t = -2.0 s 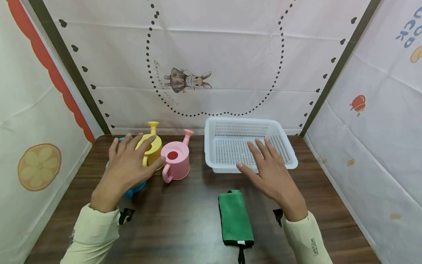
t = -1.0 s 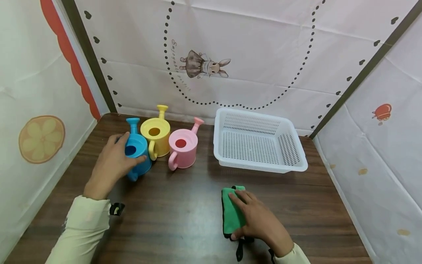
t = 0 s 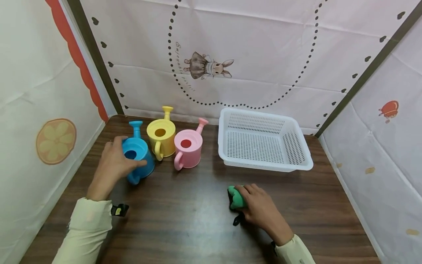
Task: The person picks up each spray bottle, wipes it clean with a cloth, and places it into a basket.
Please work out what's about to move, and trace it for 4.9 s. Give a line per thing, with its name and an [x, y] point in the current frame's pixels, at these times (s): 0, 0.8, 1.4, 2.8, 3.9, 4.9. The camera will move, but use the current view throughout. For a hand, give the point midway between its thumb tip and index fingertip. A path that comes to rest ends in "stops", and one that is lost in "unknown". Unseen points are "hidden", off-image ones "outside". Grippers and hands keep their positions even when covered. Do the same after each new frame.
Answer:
blue watering can: [138, 158] [173, 158] [207, 185] [205, 189] [204, 190] [205, 186]
green cloth with black trim: [235, 198] [251, 188] [255, 164] [237, 166] [232, 174] [230, 172]
left hand: [127, 148] [148, 166] [187, 188] [192, 194] stops
right hand: [228, 196] [241, 184] [247, 164] [234, 165] [214, 182] [221, 165]

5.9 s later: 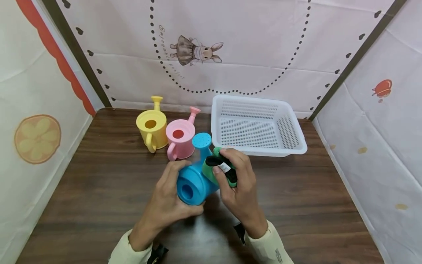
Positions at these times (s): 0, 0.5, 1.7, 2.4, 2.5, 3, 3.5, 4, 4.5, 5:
blue watering can: [196, 182] [196, 181] [198, 177] [195, 178] [194, 178] [200, 174] [200, 179] [201, 176] [200, 175] [198, 173]
green cloth with black trim: [220, 167] [221, 164] [228, 160] [213, 167] [214, 166] [233, 154] [219, 162] [232, 158] [226, 160] [219, 163]
left hand: [190, 182] [191, 181] [188, 180] [194, 178] [193, 178] [191, 177] [197, 181] [193, 179] [195, 176] [196, 176]
right hand: [210, 159] [215, 157] [223, 157] [208, 167] [209, 164] [226, 151] [213, 162] [226, 155] [222, 158] [217, 162]

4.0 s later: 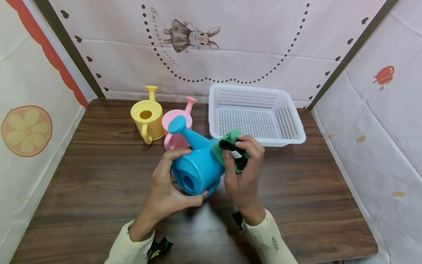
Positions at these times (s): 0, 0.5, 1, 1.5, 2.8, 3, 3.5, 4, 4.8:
blue watering can: [198, 169] [197, 168] [195, 165] [201, 163] [199, 159] [197, 159] [200, 159] [201, 157] [196, 154]
green cloth with black trim: [229, 150] [224, 152] [217, 155] [237, 145] [232, 150] [221, 157] [228, 153] [234, 151] [229, 152]
left hand: [190, 172] [192, 169] [193, 169] [191, 170] [190, 163] [192, 162] [188, 161] [186, 159] [178, 156]
right hand: [224, 147] [219, 150] [214, 155] [231, 140] [227, 149] [217, 159] [225, 155] [229, 154] [226, 158]

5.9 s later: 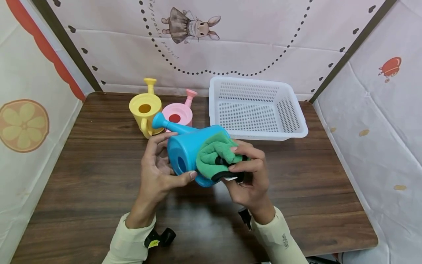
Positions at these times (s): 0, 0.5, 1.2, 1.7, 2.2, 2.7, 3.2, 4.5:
blue watering can: [193, 150] [193, 149] [193, 151] [192, 148] [189, 143] [190, 145] [182, 145] [190, 155]
green cloth with black trim: [217, 157] [228, 148] [218, 155] [229, 145] [212, 157] [239, 143] [239, 143] [245, 140]
left hand: [176, 151] [173, 150] [174, 150] [172, 146] [170, 147] [163, 146] [155, 141] [165, 145]
right hand: [219, 170] [229, 162] [220, 167] [228, 158] [212, 170] [243, 152] [240, 149] [245, 148]

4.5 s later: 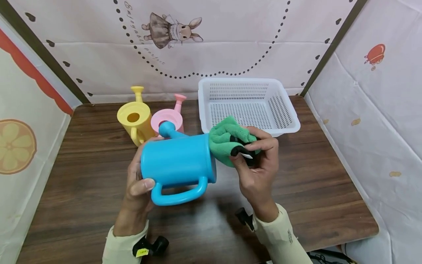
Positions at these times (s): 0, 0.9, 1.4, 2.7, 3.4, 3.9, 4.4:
blue watering can: [178, 161] [183, 144] [182, 139] [180, 148] [179, 139] [177, 144] [175, 144]
green cloth with black trim: [231, 142] [220, 152] [199, 168] [218, 142] [195, 171] [203, 158] [196, 168]
left hand: [152, 153] [157, 151] [160, 144] [155, 145] [157, 148] [151, 148] [159, 153]
right hand: [232, 150] [218, 167] [204, 183] [216, 158] [201, 183] [207, 175] [201, 182]

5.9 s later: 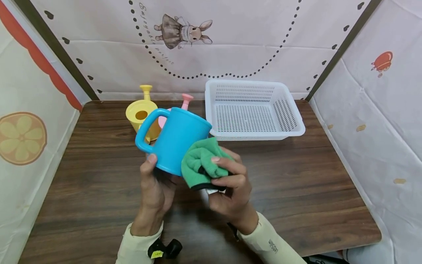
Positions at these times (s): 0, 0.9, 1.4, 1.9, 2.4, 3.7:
blue watering can: [179, 141] [166, 142] [170, 144] [167, 141] [172, 149] hidden
green cloth with black trim: [204, 164] [205, 166] [210, 164] [195, 175] [219, 150] [232, 149]
left hand: [156, 145] [147, 147] [151, 147] [149, 147] [156, 145] unknown
right hand: [209, 178] [205, 177] [213, 173] [198, 184] [221, 165] [231, 160]

